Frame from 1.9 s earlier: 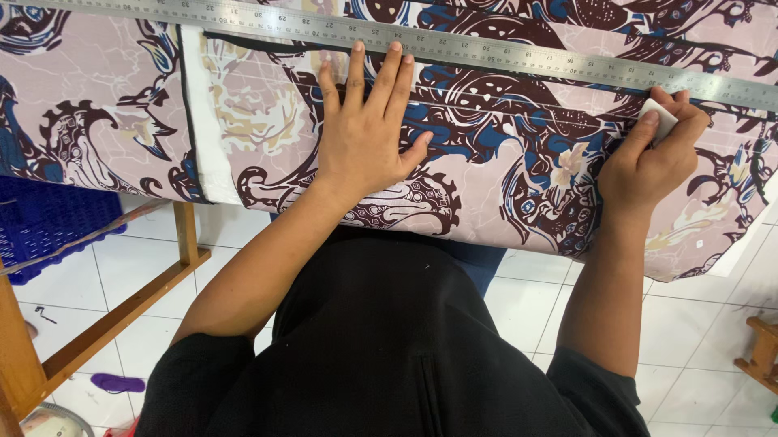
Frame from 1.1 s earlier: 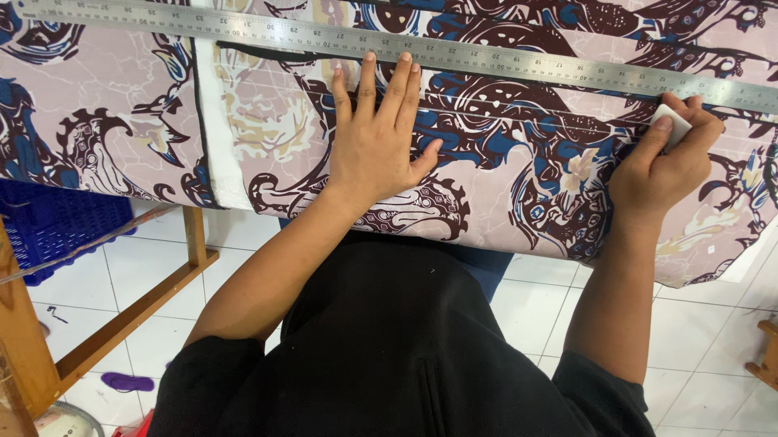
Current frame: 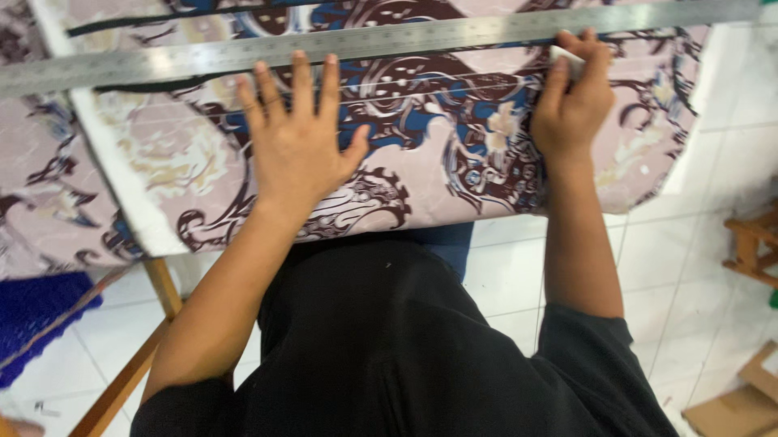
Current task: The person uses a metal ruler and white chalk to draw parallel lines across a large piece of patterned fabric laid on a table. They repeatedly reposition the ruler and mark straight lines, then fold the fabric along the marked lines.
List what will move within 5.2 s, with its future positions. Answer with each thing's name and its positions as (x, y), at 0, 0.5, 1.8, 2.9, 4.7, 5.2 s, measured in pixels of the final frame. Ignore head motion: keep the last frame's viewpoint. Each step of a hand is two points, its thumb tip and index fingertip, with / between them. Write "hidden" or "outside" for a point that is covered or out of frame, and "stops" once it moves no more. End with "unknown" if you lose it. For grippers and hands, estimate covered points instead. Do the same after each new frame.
long metal ruler: (346, 44) (379, 43) (339, 40) (326, 31) (399, 42) (396, 45)
white tailor's chalk: (566, 59) (570, 54) (391, 12) outside outside hidden
right hand: (567, 57)/(571, 44) (568, 53)/(577, 44) (393, 20)/(398, 14) (37, 11)/outside (679, 7)/outside unknown

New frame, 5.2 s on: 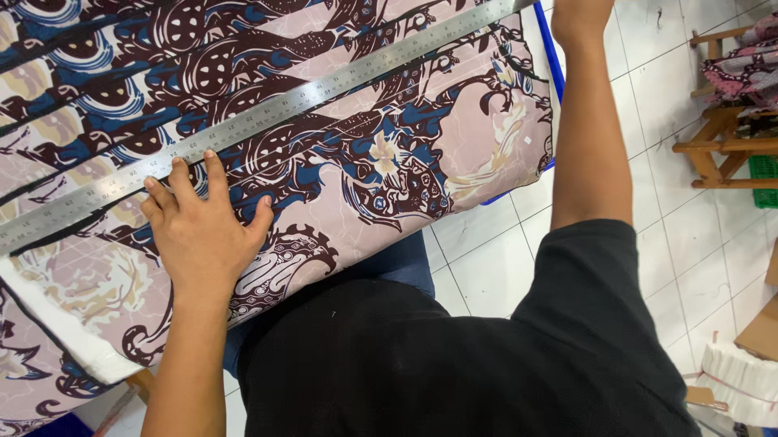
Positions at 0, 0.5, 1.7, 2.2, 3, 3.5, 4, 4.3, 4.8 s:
long metal ruler: (258, 119) (267, 124) (235, 121) (216, 127) (220, 109) (224, 111) (215, 111) (248, 96) (284, 88)
white tailor's chalk: hidden hidden (562, 43) (455, 82) (456, 59) (458, 66) (446, 66) (432, 76) (407, 53)
left hand: (264, 198)/(210, 154) (238, 191)/(192, 158) (211, 188)/(158, 154) (198, 196)/(128, 160) (205, 196)/(124, 153) (204, 195)/(126, 151) (206, 192)/(126, 151) (208, 190)/(135, 150) (229, 188)/(160, 148)

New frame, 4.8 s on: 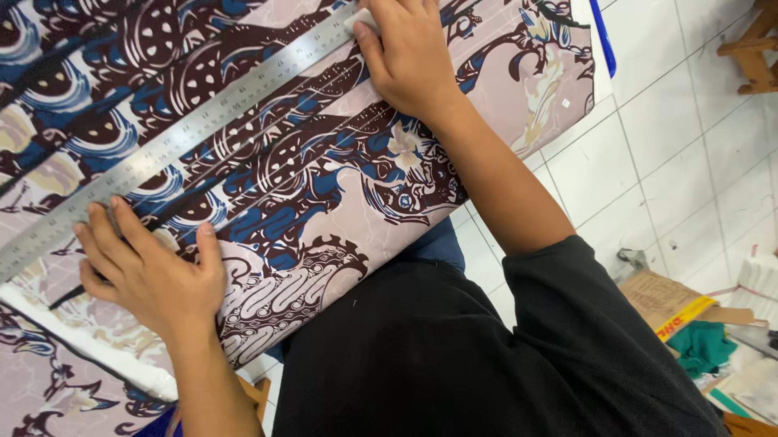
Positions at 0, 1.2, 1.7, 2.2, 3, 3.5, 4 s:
long metal ruler: (225, 107) (209, 111) (185, 126) (173, 132) (101, 198) (127, 172) (104, 195)
white tailor's chalk: (362, 21) hidden hidden (279, 19) (86, 189) outside (21, 164)
left hand: (204, 227)/(117, 205) (202, 218)/(116, 205) (198, 227)/(128, 197) (196, 225)/(121, 198) (200, 233)/(109, 207) (189, 237)/(118, 218) (186, 231)/(86, 211)

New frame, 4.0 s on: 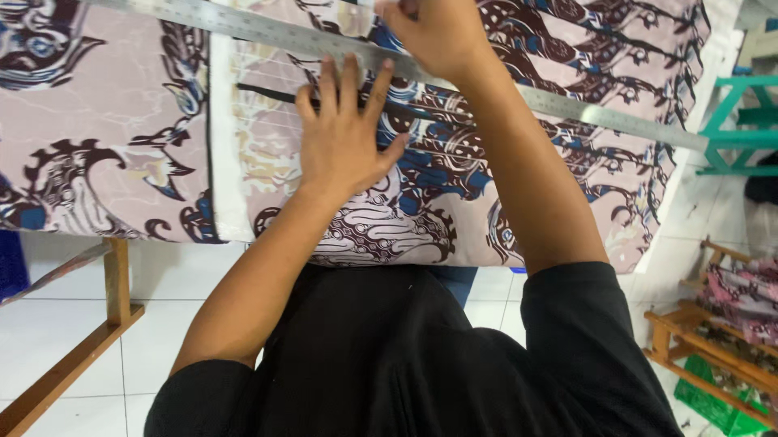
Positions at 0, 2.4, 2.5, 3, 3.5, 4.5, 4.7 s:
long metal ruler: (407, 68) (475, 87) (479, 83) (502, 89) (462, 74) (457, 94) (438, 94)
white tailor's chalk: (384, 5) hidden (632, 141) (592, 140) (575, 130) (564, 149) (562, 150)
patterned fabric with black stripes: (450, 131) (450, 131) (450, 131) (444, 142) (426, 142) (420, 150) (416, 155)
left hand: (404, 134)/(385, 63) (395, 125)/(378, 71) (397, 123)/(381, 68) (398, 130)/(383, 69) (396, 124)/(383, 64) (387, 135)/(375, 78) (383, 135)/(367, 72)

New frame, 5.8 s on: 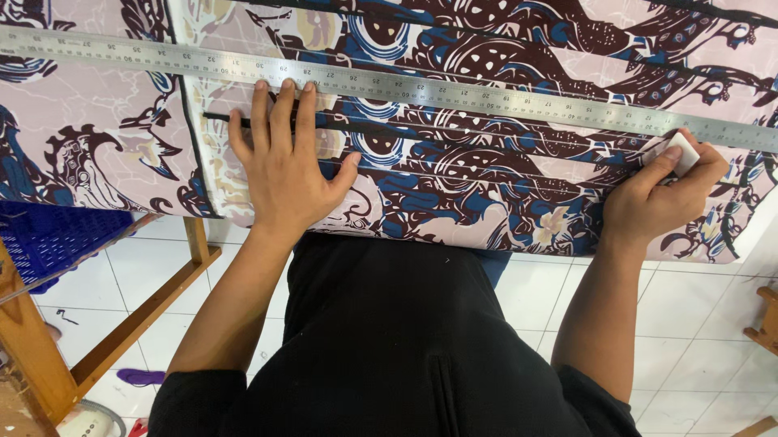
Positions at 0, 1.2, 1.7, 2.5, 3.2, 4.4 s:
long metal ruler: (413, 90) (422, 75) (424, 75) (489, 90) (513, 98) (534, 113)
white tailor's chalk: (682, 153) (686, 153) (688, 153) (708, 159) (720, 158) (731, 153)
left hand: (355, 153)/(308, 91) (358, 139)/(308, 69) (357, 138)/(307, 70) (366, 146)/(323, 79) (369, 155)/(321, 89) (381, 157)/(334, 93)
right hand: (680, 158)/(684, 149) (684, 154)/(688, 140) (685, 152)/(696, 139) (707, 157)/(721, 144) (711, 159)/(739, 146) (723, 150)/(741, 144)

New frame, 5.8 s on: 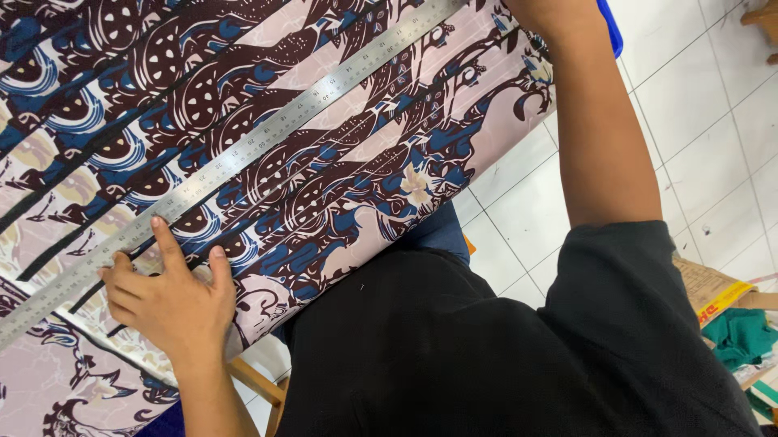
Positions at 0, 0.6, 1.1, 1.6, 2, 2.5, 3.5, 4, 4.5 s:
long metal ruler: (243, 153) (239, 154) (232, 160) (203, 175) (170, 201) (121, 235) (132, 225) (171, 185) (177, 178)
white tailor's chalk: hidden hidden (400, 18) (279, 97) (194, 162) (93, 242) (142, 161) (383, 53) (398, 37)
left hand: (217, 250)/(160, 227) (215, 250)/(162, 228) (214, 249)/(163, 228) (202, 254)/(118, 249) (209, 254)/(123, 255) (202, 257)/(116, 257) (190, 260)/(105, 253) (196, 255)/(117, 243) (188, 252)/(114, 247)

